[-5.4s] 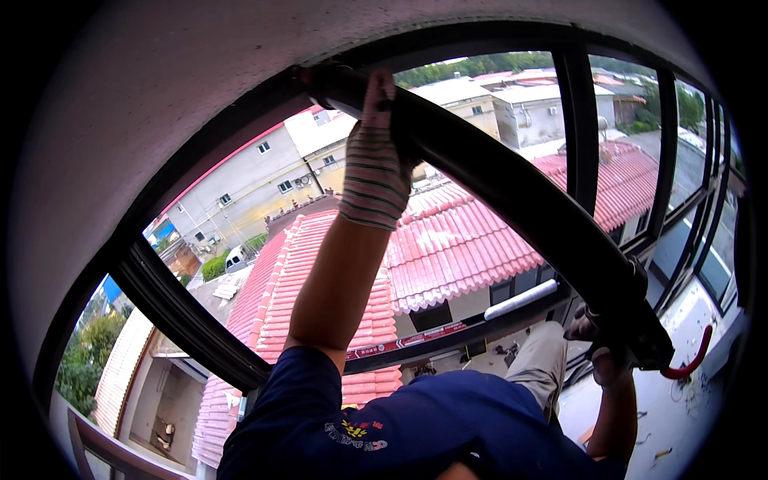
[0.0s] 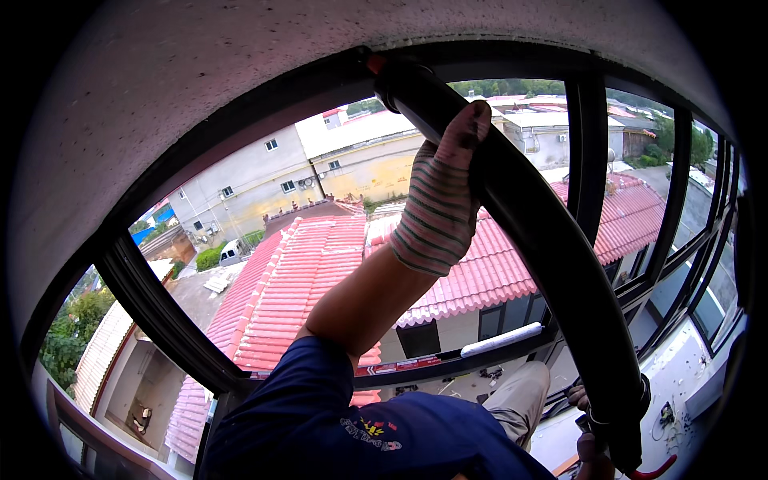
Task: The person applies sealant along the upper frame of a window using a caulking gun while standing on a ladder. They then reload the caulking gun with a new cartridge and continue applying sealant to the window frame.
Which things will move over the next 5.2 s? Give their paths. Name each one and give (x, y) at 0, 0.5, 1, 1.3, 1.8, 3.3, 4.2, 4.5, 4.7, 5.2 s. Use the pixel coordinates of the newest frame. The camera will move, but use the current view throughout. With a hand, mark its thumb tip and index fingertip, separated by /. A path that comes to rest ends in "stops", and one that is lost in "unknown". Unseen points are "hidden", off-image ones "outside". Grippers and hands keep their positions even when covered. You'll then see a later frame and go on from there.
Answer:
black caulking gun: (554, 246) (561, 242) (573, 229) (588, 230) (604, 223) (590, 247) (600, 228) (603, 215) (610, 216) (602, 187)
left hand: (473, 105)/(468, 104) (482, 105)/(485, 101) (493, 104)/(491, 113) (518, 98)/(509, 107) (528, 91)/(528, 97) (562, 153)/(560, 155) (554, 140)/(569, 144) (605, 174)/(605, 142) (611, 170)/(604, 127) (559, 127)/(560, 100)

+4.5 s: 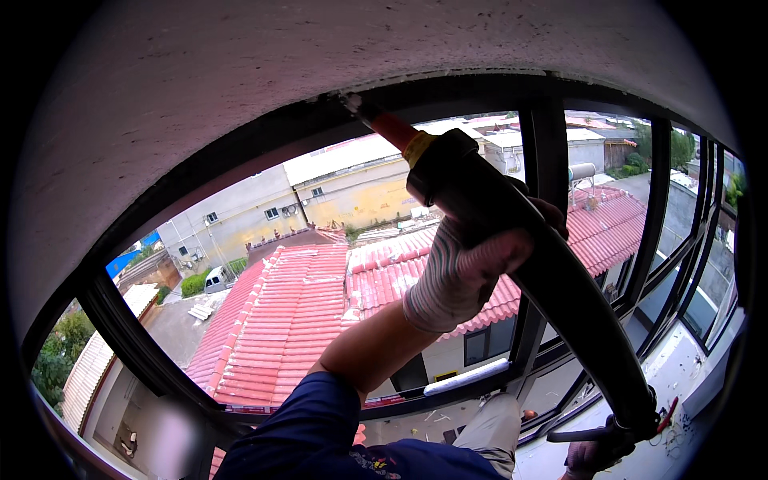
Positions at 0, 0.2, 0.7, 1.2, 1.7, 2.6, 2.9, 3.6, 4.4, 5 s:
black caulking gun: (546, 270) (556, 269) (555, 230) (549, 214) (549, 222) (530, 357) (506, 385) (459, 389) (354, 406) (363, 426)
left hand: (522, 247)/(536, 195) (530, 241)/(539, 174) (476, 183)/(495, 140) (457, 145)/(481, 117) (458, 150)/(500, 118) (473, 303)/(492, 238) (420, 344)/(436, 319) (377, 382)/(394, 360) (374, 407)/(363, 392) (383, 438)/(375, 431)
right hand: (613, 437)/(602, 412) (604, 412)/(595, 393) (640, 336)/(642, 330) (634, 338)/(636, 340) (630, 340)/(634, 343) (586, 429)/(586, 403) (553, 442)/(547, 423) (541, 410)/(500, 414) (501, 409)/(505, 396) (536, 250)/(575, 225)

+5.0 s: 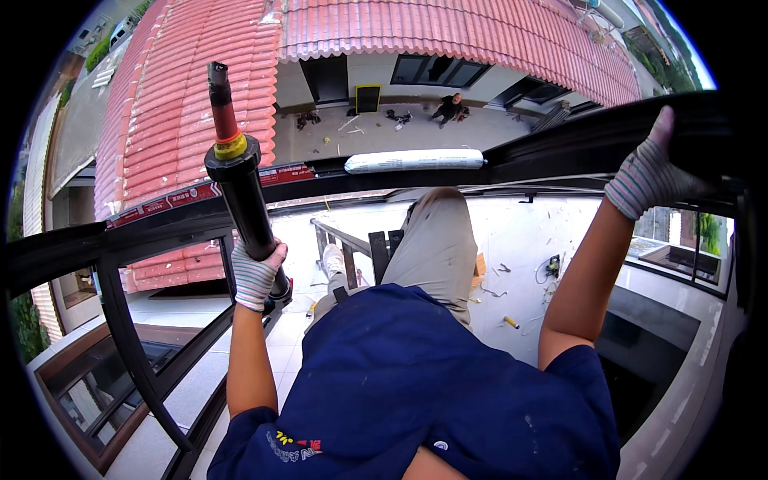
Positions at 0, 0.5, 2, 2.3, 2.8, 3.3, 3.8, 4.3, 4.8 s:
black caulking gun: (252, 226) (247, 187) (251, 182) (251, 182) (249, 184) (245, 183) (243, 182) stops
left hand: (282, 245)/(270, 232) (267, 201)/(260, 196) (263, 210)/(265, 194) (262, 213)/(266, 193) (259, 211)/(266, 194) (257, 211)/(265, 195) (257, 207)/(263, 194) (257, 210)/(262, 195) (253, 202)/(263, 191)
right hand: (655, 102)/(712, 158) (663, 116)/(713, 172) (672, 138)/(715, 186) (674, 140)/(716, 191) (678, 151)/(714, 191) (677, 154)/(714, 196) (678, 155)/(715, 199) (678, 160)/(714, 196) (666, 136)/(713, 180)

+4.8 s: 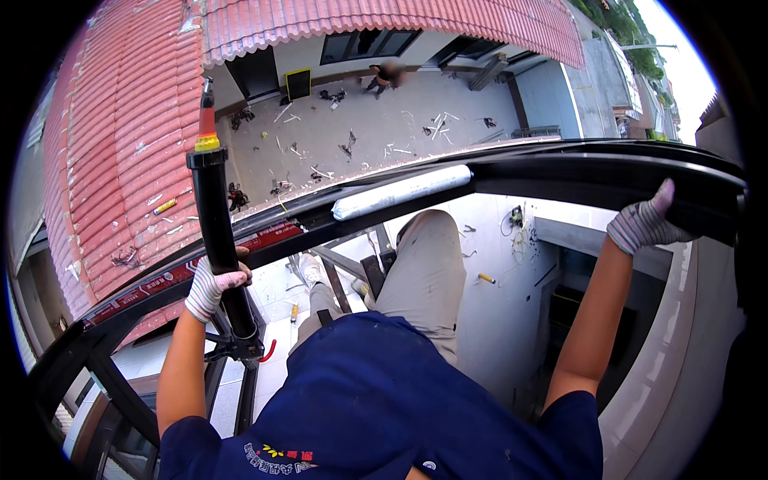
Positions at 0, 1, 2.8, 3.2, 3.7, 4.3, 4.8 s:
right hand: (665, 178)/(698, 212) (655, 163)/(700, 205) (661, 171)/(699, 213) (655, 164)/(698, 207) (663, 167)/(698, 208) stops

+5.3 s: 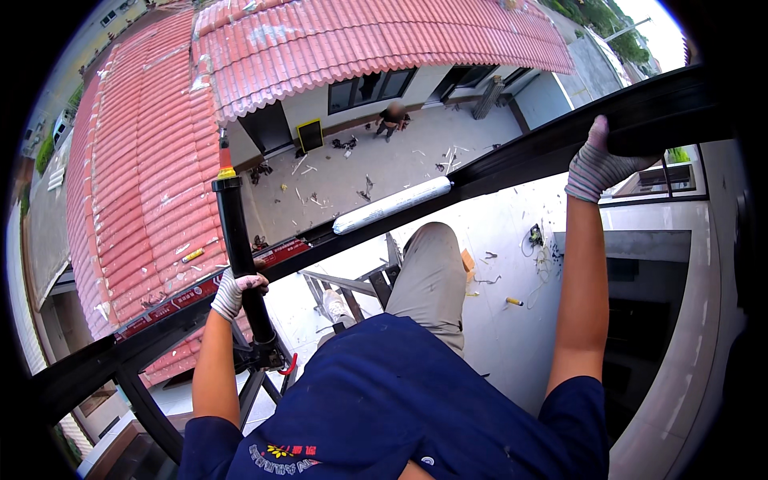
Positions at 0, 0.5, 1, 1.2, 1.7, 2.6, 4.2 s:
left hand: (257, 279)/(260, 264) (257, 279)/(261, 263) (255, 280)/(261, 268) (253, 280)/(260, 266) (259, 281)/(262, 264) (260, 280)/(264, 266) (270, 267)/(271, 271)

